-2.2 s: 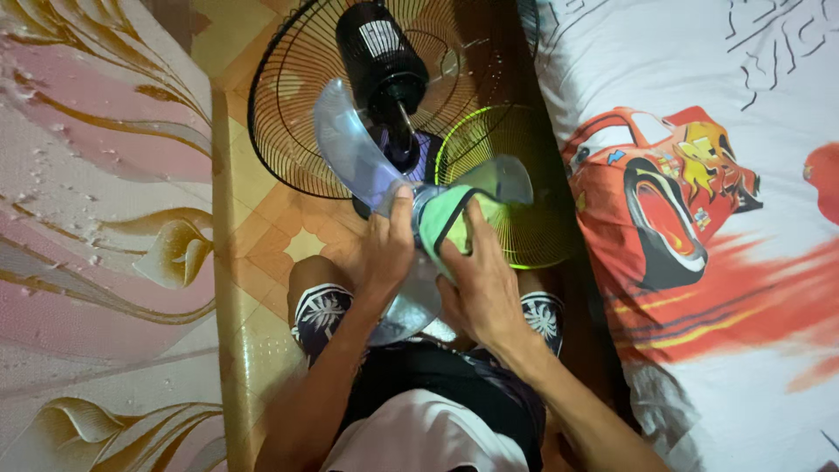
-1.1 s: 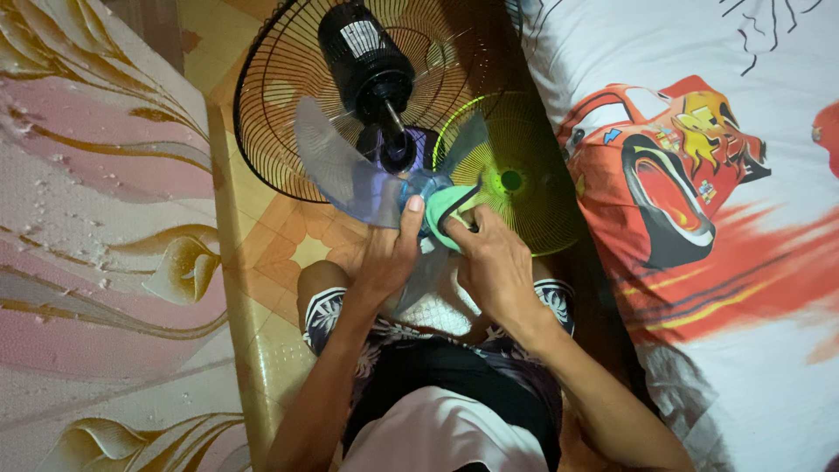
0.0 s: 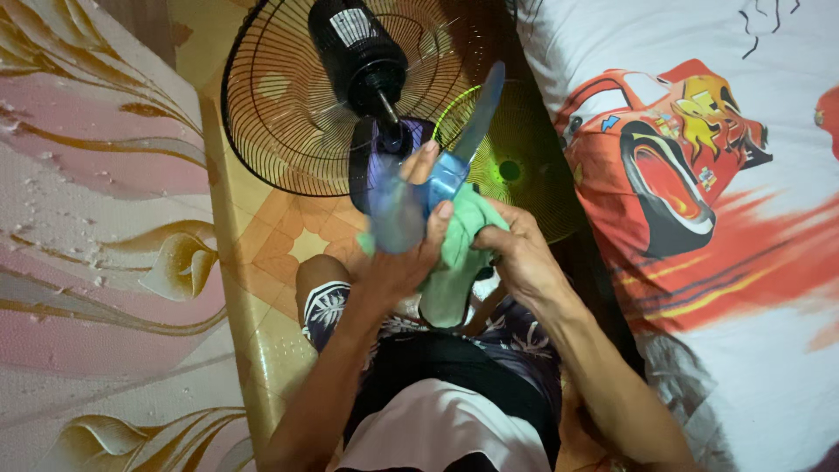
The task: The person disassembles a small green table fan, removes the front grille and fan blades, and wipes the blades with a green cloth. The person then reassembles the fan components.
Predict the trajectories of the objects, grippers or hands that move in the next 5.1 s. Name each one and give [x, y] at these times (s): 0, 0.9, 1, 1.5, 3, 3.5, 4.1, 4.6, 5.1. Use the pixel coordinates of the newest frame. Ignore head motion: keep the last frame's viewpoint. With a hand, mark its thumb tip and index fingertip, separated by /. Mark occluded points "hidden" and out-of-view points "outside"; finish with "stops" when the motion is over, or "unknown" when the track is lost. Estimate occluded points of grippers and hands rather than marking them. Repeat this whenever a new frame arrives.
translucent blue three-blade fan propeller: [442, 186] [444, 205] [447, 204] [438, 212] [443, 209] [460, 181] [454, 161] [443, 279] [461, 266]
green cleaning cloth: [459, 245] [453, 264] [451, 268] [453, 222] [471, 249] [449, 264] [440, 232] [449, 209] [501, 186]
left hand: [445, 203]/[426, 147] [433, 192]/[439, 164] [431, 192]/[440, 164] [415, 184]/[437, 174] [466, 252]/[467, 210] [457, 252]/[472, 214] [443, 238]/[450, 215] [463, 266]/[466, 238] [453, 268]/[447, 244]
right hand: [474, 241]/[454, 217] [480, 244]/[463, 221] [481, 240]/[464, 217] [459, 262]/[451, 227] [466, 245]/[483, 209] [453, 255]/[456, 224] [463, 232]/[459, 193] [473, 190]/[471, 150] [524, 150]/[537, 132]

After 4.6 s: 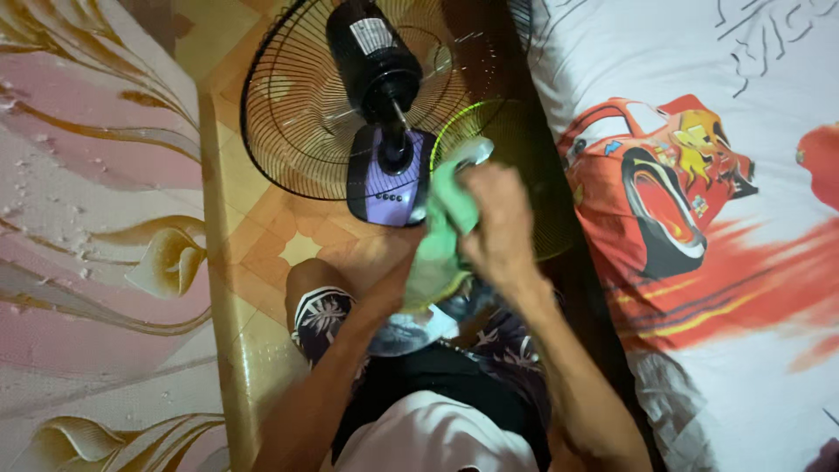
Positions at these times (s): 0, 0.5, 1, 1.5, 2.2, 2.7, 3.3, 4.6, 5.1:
translucent blue three-blade fan propeller: [439, 299] [456, 285] [382, 208] [389, 197] [390, 141] [401, 219] [417, 253] [441, 251] [443, 249]
green cleaning cloth: [443, 229] [491, 207] [521, 196] [503, 219] [486, 298] [550, 190] [488, 201] [473, 222] [479, 246]
left hand: [457, 285]/[459, 259] [448, 288]/[442, 265] [379, 198]/[375, 188] [381, 186]/[369, 159] [382, 143]/[360, 114] [383, 186]/[400, 199] [438, 231]/[421, 211] [439, 206]/[447, 218] [446, 202]/[452, 216]
right hand: [465, 211]/[462, 175] [511, 173]/[522, 157] [569, 160]/[551, 146] [526, 201]/[514, 191] [490, 252]/[483, 247] [620, 182]/[562, 161] [511, 213]/[504, 190] [473, 228]/[462, 237] [486, 238]/[471, 240]

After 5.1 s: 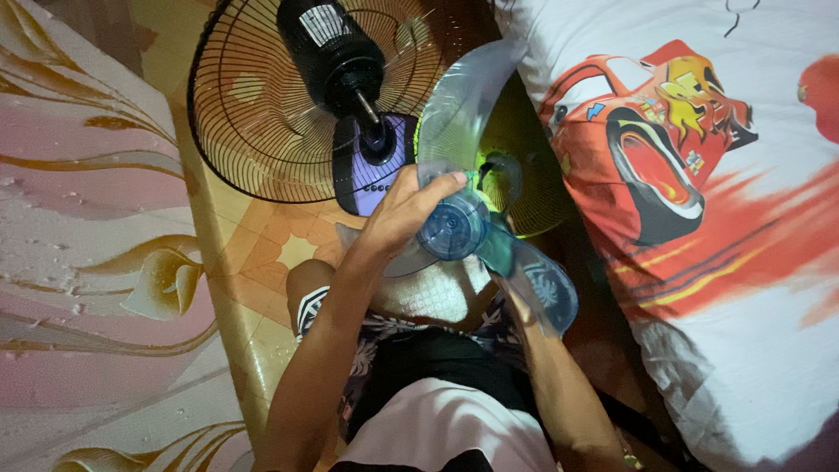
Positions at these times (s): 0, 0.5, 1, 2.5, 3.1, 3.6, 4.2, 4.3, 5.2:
translucent blue three-blade fan propeller: [452, 227] [465, 233] [446, 243] [428, 230] [438, 240] [435, 238] [428, 243] [425, 237] [440, 241]
green cleaning cloth: [490, 223] [498, 249] [495, 233] [486, 208] [514, 176] [514, 196] [559, 169] [558, 175] [507, 196]
left hand: [457, 177]/[463, 191] [477, 185]/[482, 195] [455, 207]/[456, 199] [449, 244]/[444, 223] [441, 251]/[440, 224] [439, 246]/[440, 224] [432, 250]/[433, 221] [428, 244]/[432, 227] [442, 250]/[446, 227]
right hand: [498, 215]/[482, 216] [474, 233]/[463, 236] [495, 222]/[480, 220] [483, 217]/[477, 208] [526, 161]/[514, 147] [485, 205]/[479, 195] [567, 164]/[562, 150] [561, 171]/[559, 156] [520, 179]/[520, 158]

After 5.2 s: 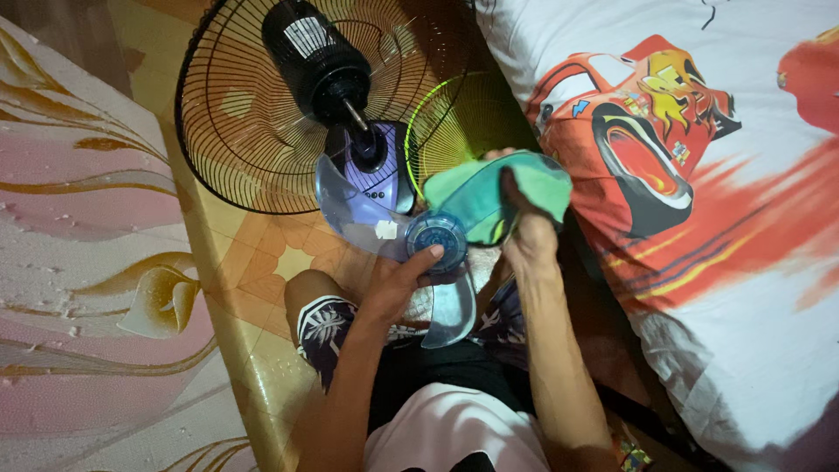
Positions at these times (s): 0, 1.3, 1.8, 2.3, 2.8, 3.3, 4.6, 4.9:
translucent blue three-blade fan propeller: [435, 241] [436, 230] [436, 227] [391, 216] [431, 240] [472, 225] [431, 230] [428, 224]
green cleaning cloth: [499, 193] [496, 197] [490, 205] [559, 191] [525, 213] [520, 187] [501, 189] [483, 205]
left hand: [438, 250]/[441, 228] [438, 238]/[441, 215] [439, 233]/[445, 220] [396, 226]/[395, 207] [431, 246]/[442, 221] [444, 221]/[426, 191] [432, 229]/[441, 227] [425, 222]/[434, 219]
right hand: [512, 175]/[510, 155] [493, 180]/[495, 161] [492, 187]/[489, 173] [583, 174]/[576, 161] [546, 194]/[515, 194] [506, 173]/[494, 161] [532, 195]/[503, 184] [498, 205]/[469, 191]

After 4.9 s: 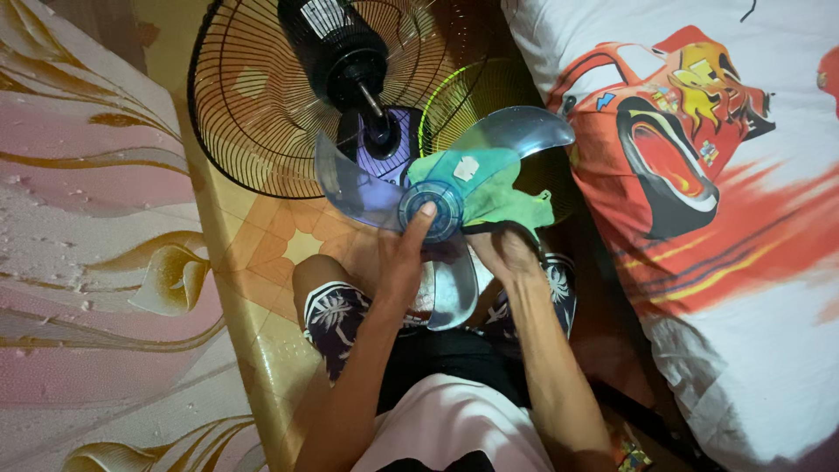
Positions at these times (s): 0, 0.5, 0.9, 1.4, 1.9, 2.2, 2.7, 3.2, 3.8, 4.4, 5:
translucent blue three-blade fan propeller: [431, 210] [444, 222] [442, 227] [444, 228] [428, 214] [417, 200] [459, 197] [425, 204] [417, 201] [406, 198] [412, 208]
green cleaning cloth: [488, 193] [526, 206] [539, 191] [564, 187] [587, 191] [535, 205] [532, 190] [515, 202] [490, 236] [484, 221] [499, 213]
left hand: [428, 207]/[437, 204] [448, 227]/[451, 217] [445, 228]/[444, 215] [445, 238]/[444, 220] [440, 230]/[428, 189] [429, 215]/[408, 174] [407, 230]/[402, 202] [420, 203]/[437, 195] [408, 190]/[421, 185] [401, 185]/[410, 174] [402, 201]/[410, 189]
right hand: [503, 193]/[474, 178] [507, 190]/[498, 187] [519, 174]/[511, 170] [555, 167]/[546, 160] [596, 172]/[584, 166] [541, 188]/[526, 186] [530, 176]/[519, 176] [513, 190]/[511, 183] [449, 240]/[455, 205] [432, 221]/[447, 165] [459, 207]/[449, 162]

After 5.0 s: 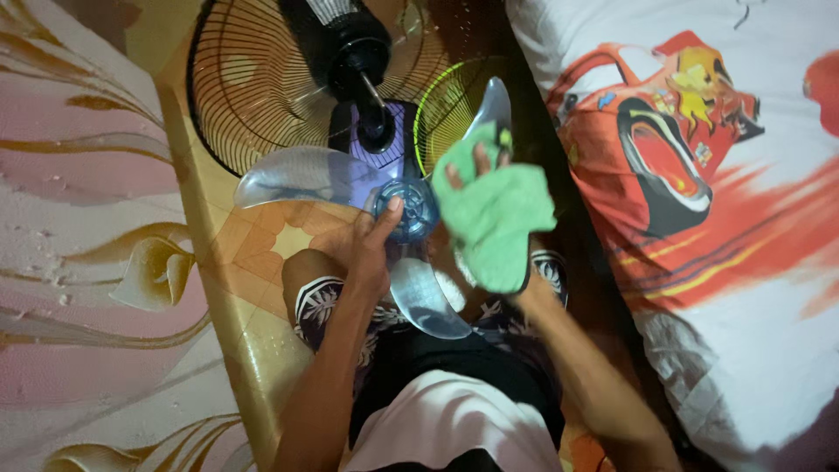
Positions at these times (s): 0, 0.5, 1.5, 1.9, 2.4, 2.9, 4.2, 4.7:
translucent blue three-blade fan propeller: [405, 208] [408, 213] [449, 218] [448, 237] [452, 240] [446, 252] [451, 205] [440, 177]
green cleaning cloth: [492, 212] [489, 225] [595, 187] [517, 250] [474, 208] [466, 205] [571, 178] [541, 209]
left hand: [395, 201]/[403, 190] [404, 203]/[415, 196] [456, 229]/[452, 175] [465, 272]/[470, 206] [459, 258]/[466, 238] [453, 263]/[464, 229] [465, 228]/[448, 172] [444, 189]/[438, 166]
right hand: [452, 207]/[441, 163] [446, 225]/[444, 179] [549, 203]/[566, 174] [504, 264]/[488, 254] [459, 265]/[454, 228] [451, 264]/[453, 235] [533, 195]/[540, 158] [590, 203]/[591, 190]

